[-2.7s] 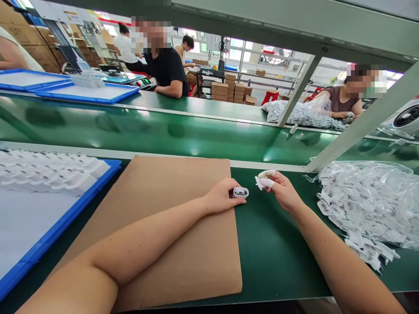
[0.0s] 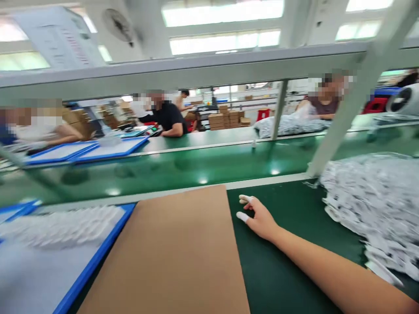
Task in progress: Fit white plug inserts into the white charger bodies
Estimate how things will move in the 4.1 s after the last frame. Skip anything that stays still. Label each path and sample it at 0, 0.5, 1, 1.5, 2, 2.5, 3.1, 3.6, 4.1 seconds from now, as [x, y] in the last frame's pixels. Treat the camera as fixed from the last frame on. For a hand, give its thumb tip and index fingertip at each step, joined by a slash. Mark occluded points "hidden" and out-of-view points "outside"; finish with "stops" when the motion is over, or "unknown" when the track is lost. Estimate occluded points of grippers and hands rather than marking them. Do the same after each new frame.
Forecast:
brown cardboard sheet: [177, 257] [177, 257] [177, 257] [202, 243] [196, 229] stops
right hand: [240, 213]/[240, 196] [240, 216]/[238, 201] [242, 217]/[238, 203] [242, 217]/[239, 204] [244, 217]/[239, 204] [245, 219]/[239, 206] stops

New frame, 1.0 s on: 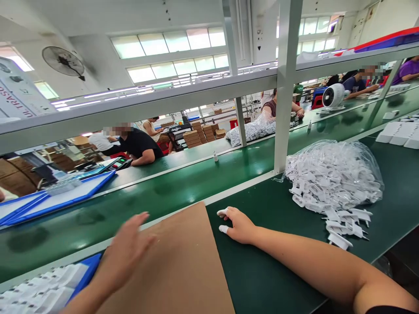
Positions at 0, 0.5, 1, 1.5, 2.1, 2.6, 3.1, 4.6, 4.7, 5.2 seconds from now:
brown cardboard sheet: [167, 275] [181, 272] [173, 257] stops
right hand: [222, 228]/[217, 215] [222, 228]/[217, 216] [224, 227]/[217, 216] [225, 229]/[217, 218] [225, 229]/[217, 220] [225, 229]/[217, 221] stops

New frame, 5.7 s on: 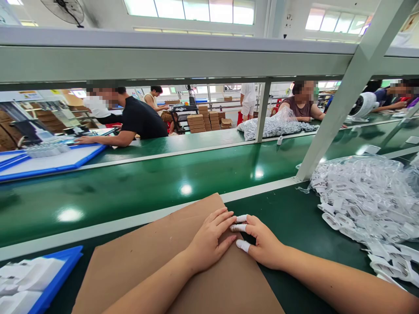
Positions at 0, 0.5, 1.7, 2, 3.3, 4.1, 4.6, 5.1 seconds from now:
left hand: [233, 235]/[237, 217] [235, 239]/[244, 227] [234, 237]/[236, 236] stops
right hand: [239, 243]/[229, 231] [236, 265]/[235, 248] [237, 257]/[226, 236] stops

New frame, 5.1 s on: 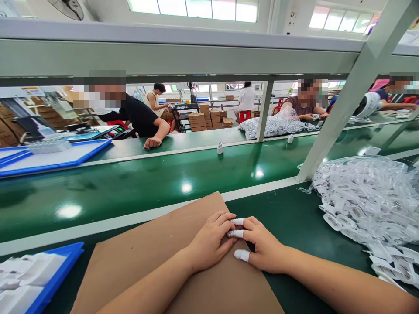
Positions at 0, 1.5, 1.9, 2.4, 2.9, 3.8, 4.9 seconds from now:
brown cardboard sheet: [178, 270] [178, 270] [178, 270] [178, 270] [178, 270] [201, 310] [180, 291]
left hand: [234, 237]/[236, 234] [234, 237]/[236, 233] [233, 237]/[236, 233] [236, 239]/[237, 231] [235, 238]/[241, 227] [161, 300]/[157, 259] outside/[154, 270]
right hand: [237, 256]/[226, 236] [237, 256]/[227, 235] [237, 256]/[227, 236] [237, 245]/[226, 237] [237, 244]/[227, 233] [243, 220]/[237, 210] [374, 297]/[376, 282]

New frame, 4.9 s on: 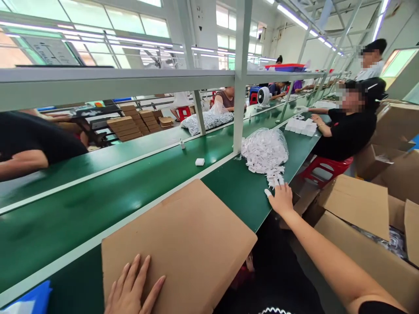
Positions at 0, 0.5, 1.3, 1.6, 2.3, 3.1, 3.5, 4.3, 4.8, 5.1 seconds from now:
brown cardboard sheet: [177, 253] [187, 240] stops
white charger body: [200, 161] [200, 161] [185, 167] [192, 173] [209, 196] [210, 197] [209, 196] [111, 259] outside [204, 208]
white plug insert: hidden [225, 179] [221, 175] [219, 176] [215, 185] [209, 194] [209, 193] [108, 248] outside [200, 210]
left hand: [155, 282]/[147, 258] [162, 249]/[154, 239] [187, 169]/[177, 169] [194, 178]/[189, 175] [214, 199]/[211, 196] [216, 199]/[212, 197] [216, 199]/[212, 198] [128, 250]/[115, 246] [77, 299]/[55, 312] [203, 216]/[199, 209]
right hand: [269, 190]/[270, 185] [228, 182]/[222, 178] [220, 176]/[218, 172] [220, 177]/[216, 171] [218, 183]/[214, 181] [212, 193]/[204, 192] [212, 193]/[207, 196] [209, 190]/[206, 177] [208, 194]/[204, 186] [209, 206]/[203, 198]

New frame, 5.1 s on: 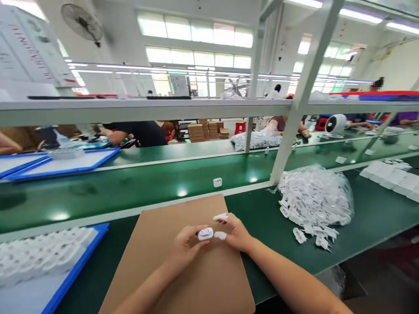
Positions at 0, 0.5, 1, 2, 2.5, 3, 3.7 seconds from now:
white charger body: [206, 235] [210, 231] [212, 227] [195, 230] [76, 252] outside hidden
white plug insert: [206, 232] [210, 229] [212, 224] [194, 227] hidden hidden hidden
white plug insert: hidden hidden hidden [291, 241] [262, 234] [237, 227] [232, 221]
left hand: [205, 240]/[205, 229] [209, 235]/[212, 225] [211, 233]/[214, 222] [197, 237]/[194, 232] unknown
right hand: [215, 233]/[213, 220] [213, 236]/[210, 226] [213, 233]/[211, 225] [229, 237]/[232, 211] unknown

